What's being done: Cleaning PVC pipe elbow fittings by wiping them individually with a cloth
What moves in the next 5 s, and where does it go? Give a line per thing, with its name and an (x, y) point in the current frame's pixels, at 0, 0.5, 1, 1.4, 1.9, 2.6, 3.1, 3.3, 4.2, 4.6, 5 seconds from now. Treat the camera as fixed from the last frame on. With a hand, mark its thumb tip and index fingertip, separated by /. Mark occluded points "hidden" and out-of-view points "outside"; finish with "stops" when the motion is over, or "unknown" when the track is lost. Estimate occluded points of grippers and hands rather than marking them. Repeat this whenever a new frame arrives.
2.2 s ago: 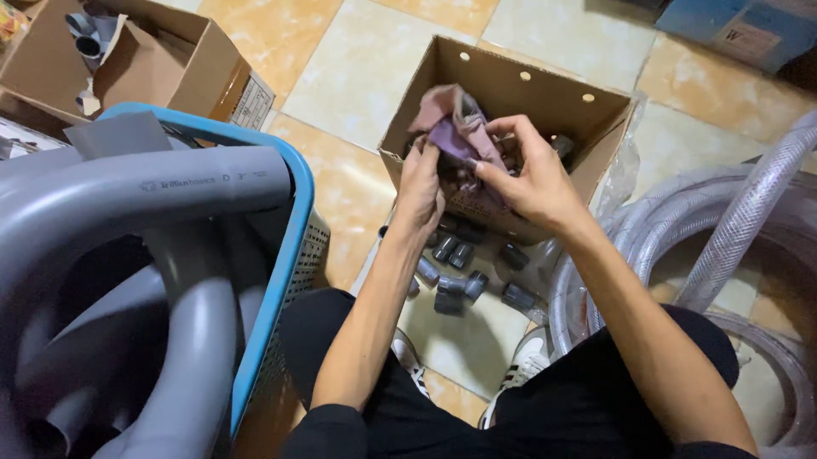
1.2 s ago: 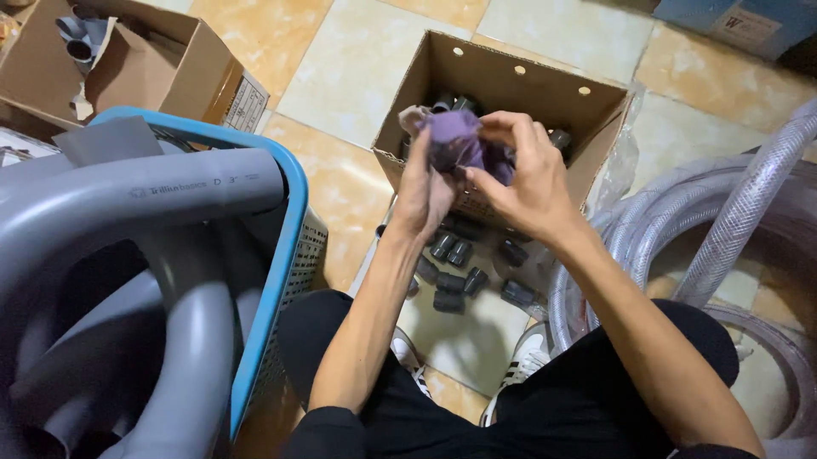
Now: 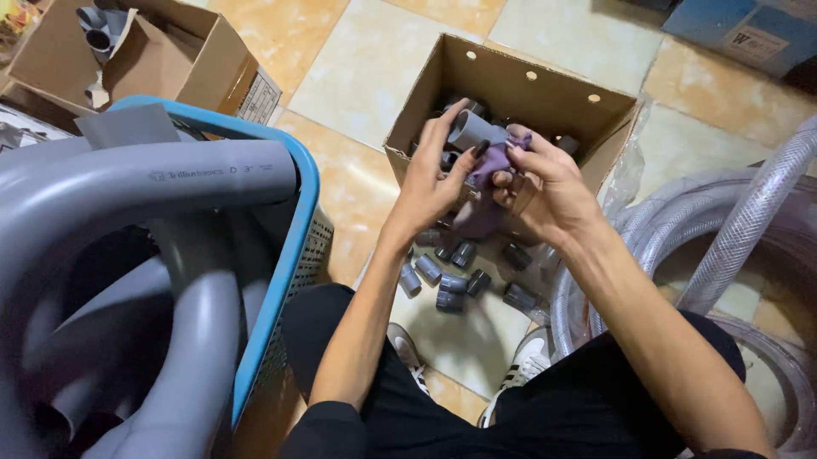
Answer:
purple and pink cloth: (492, 179) (469, 180) (514, 211) (482, 191) (484, 165) (504, 202) (508, 202) (516, 201) (513, 205) (502, 211) (542, 140)
gray PVC elbow fitting: (474, 131) (445, 137) (460, 136) (437, 138) (445, 133) (475, 148) (473, 151) (482, 155) (474, 145) (469, 131) (465, 147)
left hand: (485, 151)/(470, 97) (461, 134)/(452, 146) (464, 137)/(470, 107) (445, 131)/(450, 127) (456, 132)/(449, 138) (471, 151)/(475, 120) (462, 146)/(461, 112) (459, 147)/(467, 141) (472, 140)/(464, 123) (475, 142)/(464, 106) (468, 148)/(445, 137)
right hand: (517, 143)/(512, 122) (463, 205)/(496, 137) (493, 186)/(517, 109) (482, 197)/(524, 109) (489, 194)/(517, 114) (509, 184)/(535, 114) (508, 184)/(536, 107) (517, 179)/(540, 104) (516, 177)/(531, 108) (510, 183)/(507, 123) (528, 163)/(588, 78)

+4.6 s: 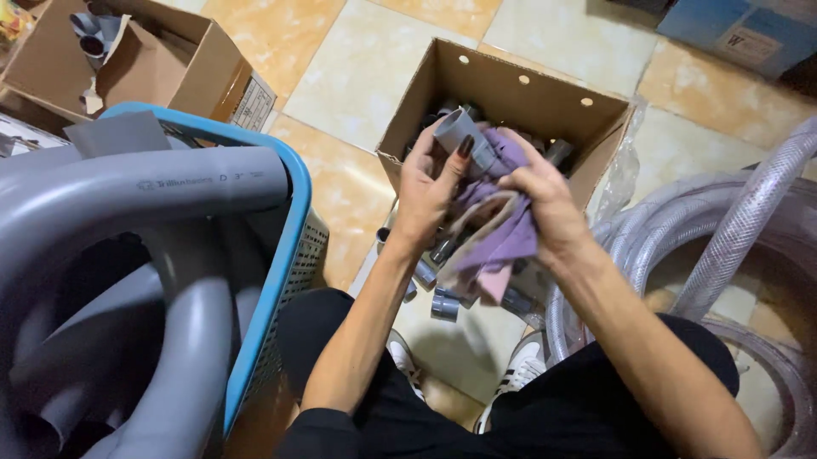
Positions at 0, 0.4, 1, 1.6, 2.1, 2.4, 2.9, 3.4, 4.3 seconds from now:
purple and pink cloth: (498, 217) (537, 147) (474, 212) (463, 194) (535, 224) (518, 220) (529, 212) (527, 219) (504, 236)
gray PVC elbow fitting: (465, 138) (462, 153) (455, 201) (467, 184) (480, 165) (480, 162) (488, 158) (479, 170) (489, 201)
left hand: (470, 149)/(461, 113) (464, 154)/(442, 143) (450, 175)/(456, 192) (455, 156)/(458, 175) (458, 168)/(470, 131) (449, 145)/(461, 148) (455, 165)/(459, 128) (469, 178)/(474, 139) (487, 196)/(480, 192)
right hand: (506, 189)/(504, 130) (523, 170)/(582, 86) (474, 252)/(468, 163) (473, 232)/(468, 149) (513, 197)/(509, 136) (515, 199)/(538, 121) (529, 190)/(541, 124) (524, 193)/(535, 130) (486, 162)/(478, 200)

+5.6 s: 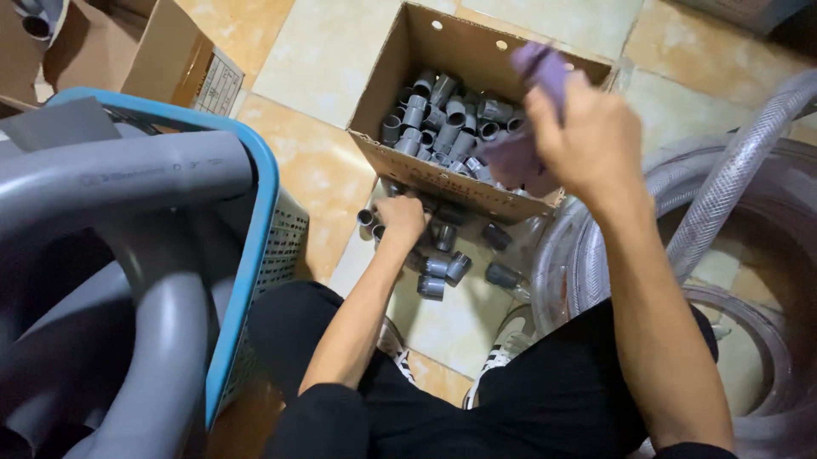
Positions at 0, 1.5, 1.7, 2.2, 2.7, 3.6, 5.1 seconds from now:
purple and pink cloth: (530, 121) (509, 132) (476, 144) (442, 186) (487, 206) (460, 188) (459, 183)
gray PVC elbow fitting: hidden (431, 129) (449, 147) (456, 147) (464, 147) (439, 162) (442, 145)
left hand: (425, 215)/(409, 215) (413, 127)/(422, 133) (445, 134)/(440, 128) (435, 163)/(443, 192) (465, 173)/(453, 128) (411, 142)/(433, 169) (427, 161)/(444, 161)
right hand: (539, 98)/(554, 111) (521, 97)/(499, 125) (483, 128)/(473, 140) (434, 210)/(450, 117) (487, 128)/(486, 98) (463, 162)/(494, 82) (495, 205)/(490, 62)

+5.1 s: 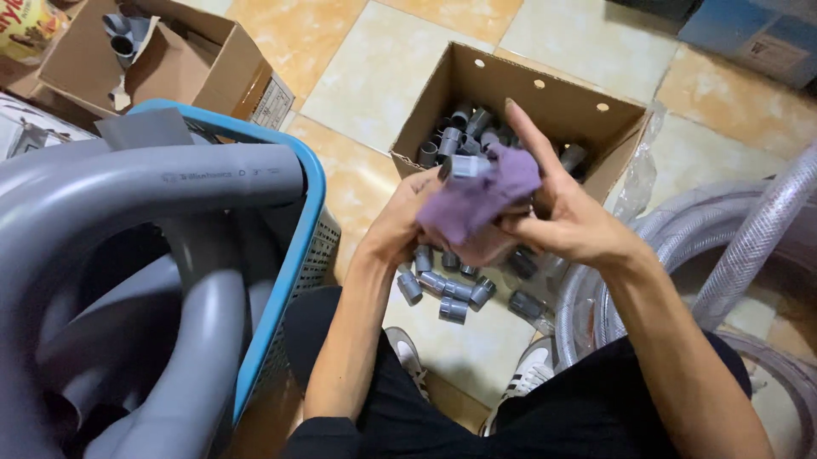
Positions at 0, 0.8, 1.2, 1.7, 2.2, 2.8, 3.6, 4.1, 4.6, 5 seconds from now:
purple and pink cloth: (479, 201) (490, 195) (449, 202) (470, 215) (480, 208) (500, 191) (500, 190) (482, 217) (487, 202) (508, 175)
gray PVC elbow fitting: (465, 168) (468, 165) (462, 170) (455, 176) (449, 182) (488, 159) (489, 166) (465, 192) (449, 165) (446, 213)
left hand: (451, 181)/(465, 183) (467, 176)/(470, 180) (464, 183)/(469, 166) (460, 178)/(457, 195) (449, 168)/(453, 196) (453, 168)/(468, 156) (469, 181)/(473, 161) (442, 162)/(454, 194) (422, 149)/(434, 166) (450, 216)/(426, 209)
right hand: (510, 223)/(512, 98) (498, 213)/(487, 135) (477, 213)/(467, 136) (500, 219)/(472, 145) (514, 217)/(507, 106) (498, 204)/(524, 102) (505, 207)/(504, 109) (493, 226)/(475, 130) (496, 205)/(472, 143) (529, 189)/(505, 145)

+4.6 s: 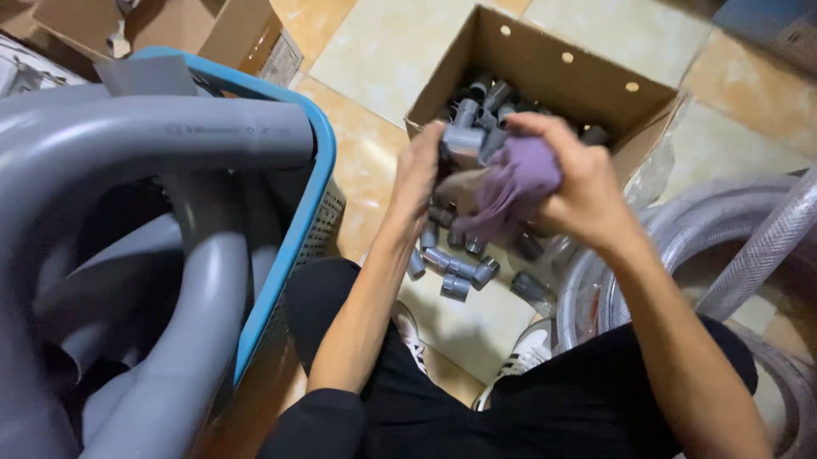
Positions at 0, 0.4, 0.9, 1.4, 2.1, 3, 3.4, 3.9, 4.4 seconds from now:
purple and pink cloth: (511, 185) (531, 158) (478, 202) (593, 131) (595, 122) (532, 136) (512, 146) (536, 125) (509, 155)
gray PVC elbow fitting: (462, 143) (452, 193) (507, 308) stops
left hand: (445, 123)/(452, 143) (462, 196)/(436, 188) (464, 194)/(454, 183) (552, 154)/(542, 158) (601, 116)/(597, 122) (473, 116)/(465, 98) (489, 129)/(477, 89) (490, 126)/(479, 92) (492, 126)/(484, 106)
right hand: (518, 189)/(502, 121) (551, 175)/(531, 126) (483, 209)/(487, 189) (612, 136)/(605, 103) (613, 134)/(604, 85) (525, 146)/(581, 31) (515, 154)/(548, 57) (527, 136)/(551, 52) (528, 178)/(521, 92)

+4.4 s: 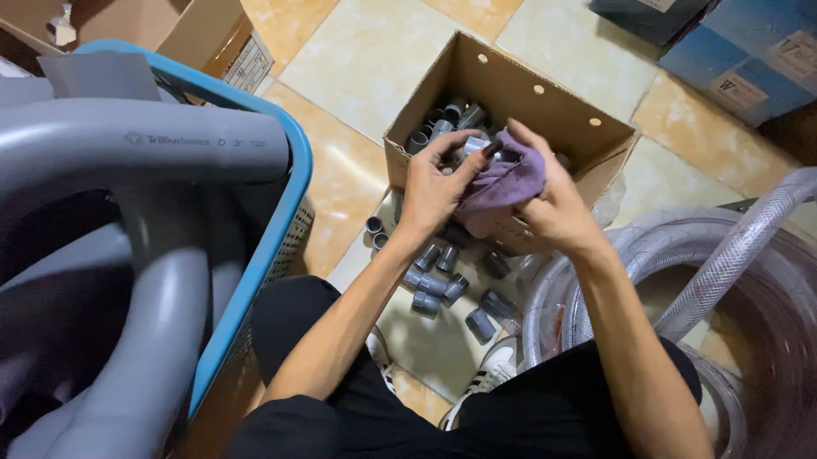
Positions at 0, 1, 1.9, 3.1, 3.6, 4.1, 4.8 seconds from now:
purple and pink cloth: (504, 182) (522, 155) (491, 189) (527, 187) (504, 203) (548, 191) (527, 156)
gray PVC elbow fitting: (479, 150) (481, 144) (467, 155) (492, 168) (474, 178) (506, 163) (483, 168)
left hand: (490, 153)/(480, 132) (499, 157)/(481, 125) (478, 146)/(473, 129) (490, 156)/(497, 123) (462, 144)/(458, 188) (494, 169)/(494, 145) (502, 175)/(486, 160)
right hand: (522, 205)/(518, 121) (530, 159)/(556, 148) (496, 190)/(556, 117) (533, 170)/(554, 120) (512, 215)/(541, 108) (572, 155)/(568, 102) (498, 188)/(520, 140)

